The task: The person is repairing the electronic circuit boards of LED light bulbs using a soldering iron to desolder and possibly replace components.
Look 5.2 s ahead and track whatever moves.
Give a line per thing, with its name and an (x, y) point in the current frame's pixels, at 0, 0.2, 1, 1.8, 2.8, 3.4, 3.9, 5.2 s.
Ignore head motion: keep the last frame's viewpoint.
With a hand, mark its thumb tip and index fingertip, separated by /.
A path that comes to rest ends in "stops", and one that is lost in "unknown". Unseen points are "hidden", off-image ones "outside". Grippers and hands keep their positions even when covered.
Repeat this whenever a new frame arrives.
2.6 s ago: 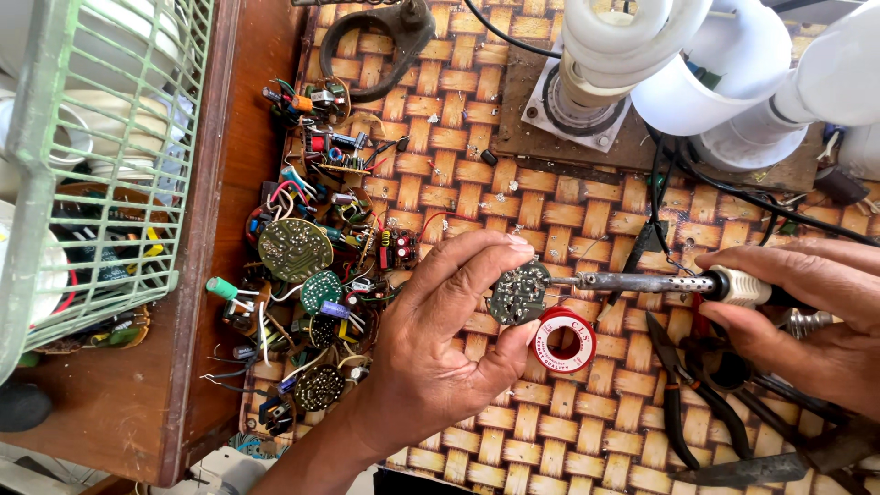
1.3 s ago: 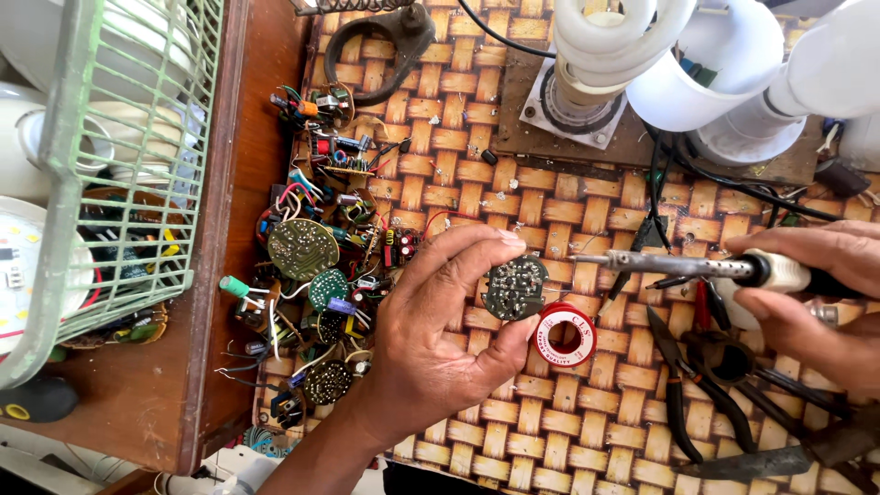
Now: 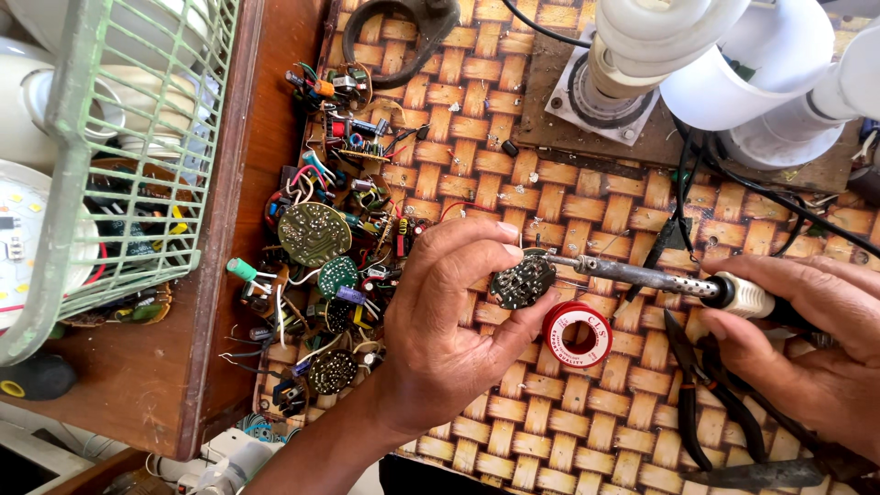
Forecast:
soldering iron with white and black handle: (734, 293) (734, 294) (736, 295) (744, 290) (736, 295) (749, 290) (738, 288) (703, 193)
round green circuit board with purple capacitor: (523, 282) (522, 281) (528, 280) (524, 273) (529, 279) (528, 274) (532, 276) (520, 300)
left hand: (557, 295)/(512, 259) (556, 295)/(511, 257) (557, 309)/(520, 259) (555, 296)/(506, 259) (556, 306)/(517, 257) (559, 305)/(512, 259) (561, 303)/(517, 258) (553, 334)/(506, 260)
right hand: (707, 308)/(715, 262) (707, 308)/(716, 264) (716, 317)/(714, 268) (723, 312)/(721, 257) (713, 319)/(713, 266) (730, 316)/(730, 259) (715, 312)/(723, 259) (706, 246)/(707, 159)

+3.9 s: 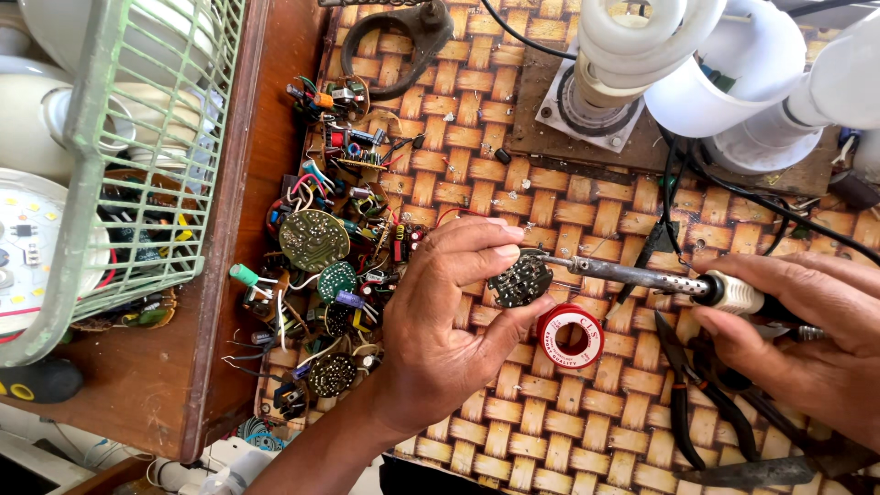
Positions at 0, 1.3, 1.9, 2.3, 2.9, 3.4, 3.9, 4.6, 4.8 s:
soldering iron with white and black handle: (723, 290) (683, 196) (469, 131) (458, 136) (472, 157) stops
round green circuit board with purple capacitor: (521, 279) (506, 301) (390, 401) (379, 411) (497, 400) (562, 408) (574, 422) (575, 431) (572, 423)
left hand: (550, 305)/(506, 262) (538, 334)/(492, 264) (434, 422)/(357, 371) (387, 461)/(376, 361) (456, 395)/(504, 393) (521, 403)/(558, 409) (537, 420)/(565, 418) (540, 424)/(572, 419) (534, 415)/(573, 409)
right hand: (702, 314)/(708, 262) (687, 249)/(686, 167) (474, 164)/(477, 101) (456, 165)/(472, 115) (548, 402)/(525, 365) (601, 402)/(586, 373) (612, 428)/(584, 378) (621, 443)/(581, 377) (611, 468)/(576, 378)

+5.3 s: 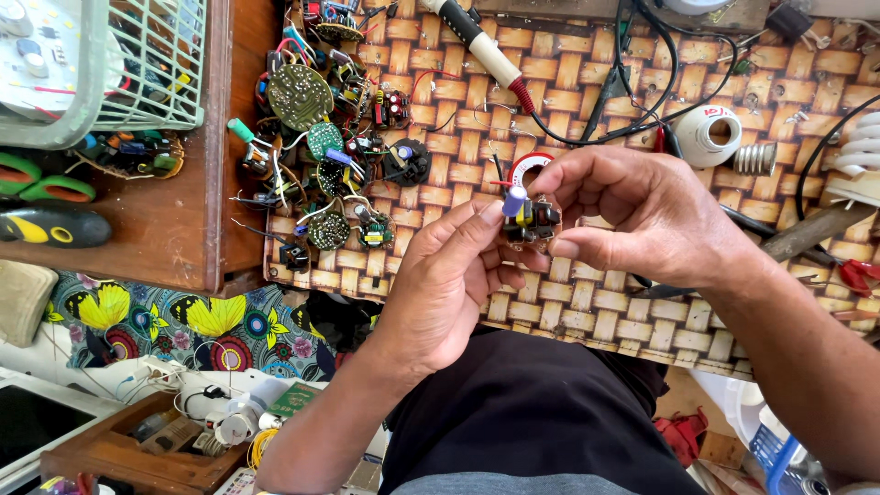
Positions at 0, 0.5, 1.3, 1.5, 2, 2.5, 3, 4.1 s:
soldering iron with white and black handle: (439, 4) (439, 4) (439, 4) (439, 4) (439, 4) (439, 4) (439, 4) outside
round green circuit board with purple capacitor: (531, 220) (530, 208) (547, 216) (543, 214) (523, 192) (502, 195) (491, 194) (433, 154)
left hand: (496, 213)/(523, 212) (496, 221)/(501, 203) (530, 248)/(509, 222) (522, 242)/(501, 207) (503, 221)/(498, 192) (479, 221)/(482, 192) (455, 199)/(468, 195) (400, 173)/(411, 165)
right hand: (554, 247)/(539, 191) (562, 211)/(548, 168) (582, 195)/(543, 185) (582, 197)/(545, 185) (565, 187)/(545, 175) (522, 167)/(525, 183) (501, 167)/(502, 171) (461, 29)/(479, 14)

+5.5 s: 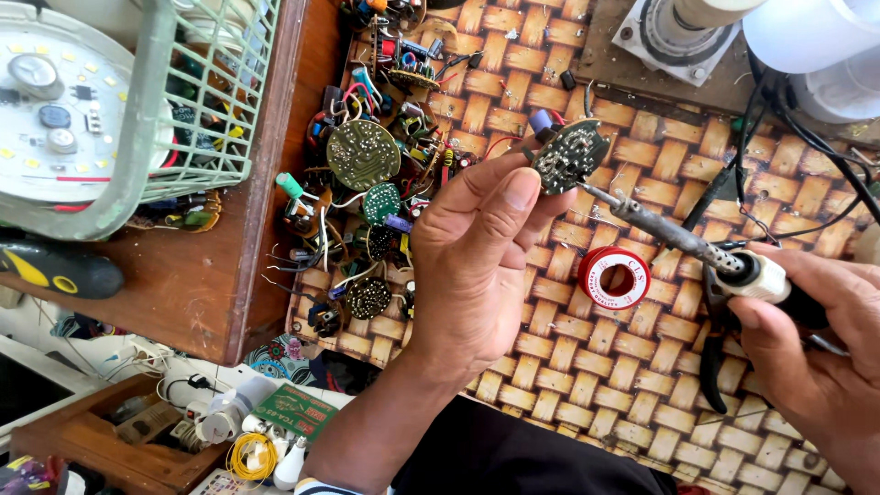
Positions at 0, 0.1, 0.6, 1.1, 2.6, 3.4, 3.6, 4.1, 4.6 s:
round green circuit board with purple capacitor: (569, 157) (572, 157) (579, 161) (582, 162) (585, 166) stops
left hand: (524, 189)/(529, 163) (524, 191)/(529, 163) (532, 194)/(536, 169) (535, 195)/(537, 168) (537, 197)/(540, 175) (542, 197)/(542, 175) (544, 196)/(549, 174) (544, 193)/(547, 173) (541, 189)/(549, 170)

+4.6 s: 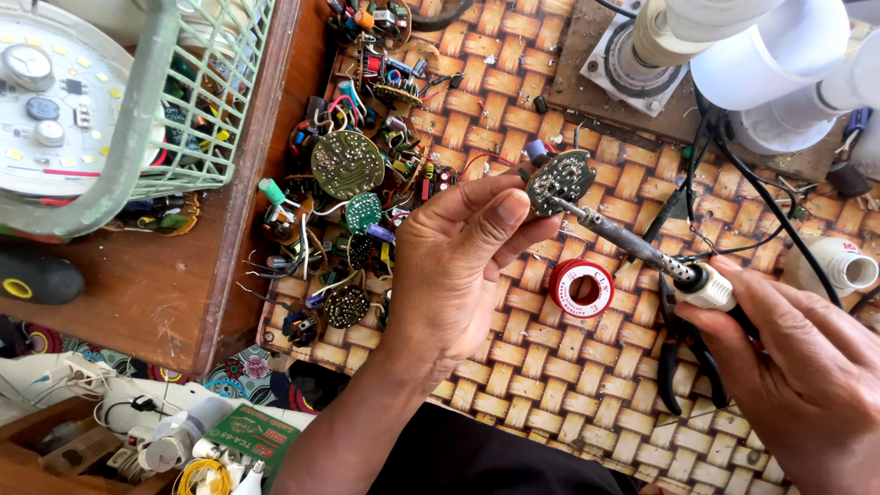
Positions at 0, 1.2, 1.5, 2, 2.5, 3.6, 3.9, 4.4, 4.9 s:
left hand: (515, 202)/(522, 185) (520, 210)/(522, 191) (520, 209)/(523, 192) (523, 214)/(524, 196) stops
right hand: (693, 301)/(721, 270) (698, 300)/(719, 267) (698, 301)/(721, 269) (701, 305)/(727, 272) (703, 310)/(732, 268) (703, 314)/(732, 271) (703, 316)/(731, 272) (700, 314)/(728, 272) (699, 308)/(729, 274)

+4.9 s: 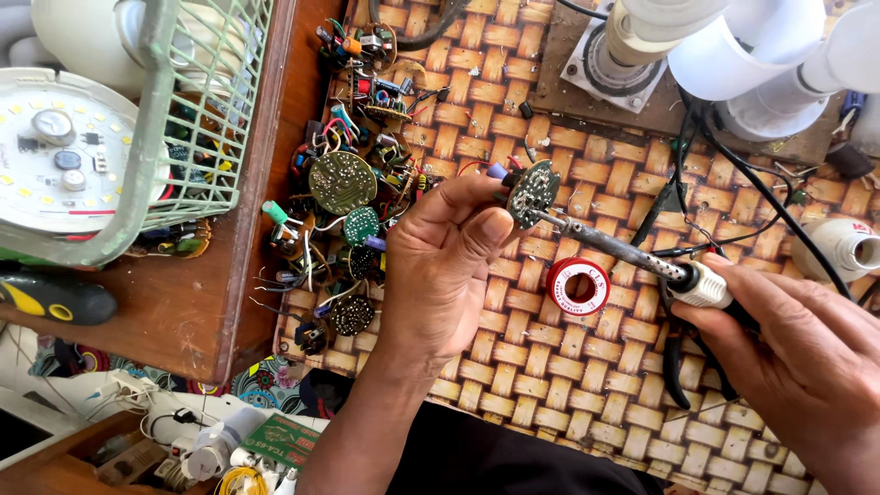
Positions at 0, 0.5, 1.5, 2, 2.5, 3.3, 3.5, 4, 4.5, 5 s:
soldering iron with white and black handle: (696, 282) (692, 281) (685, 277) (694, 285) (692, 299) (687, 294) (685, 297) (667, 306) stops
left hand: (502, 222)/(497, 189) (495, 216)/(498, 183) (500, 213)/(501, 195) (503, 218)/(503, 198) (503, 223)/(497, 200) (506, 225)/(504, 200) (505, 226)/(499, 203) (500, 226)/(494, 201) (502, 229)/(498, 207) (504, 231)/(493, 214)
right hand: (687, 300)/(714, 265) (685, 294)/(711, 265) (681, 292)/(704, 260) (687, 302)/(711, 264) (679, 321)/(699, 273) (677, 317)/(700, 268) (678, 322)/(696, 274) (664, 325)/(684, 288) (669, 329)/(685, 279) (669, 327)/(686, 276)

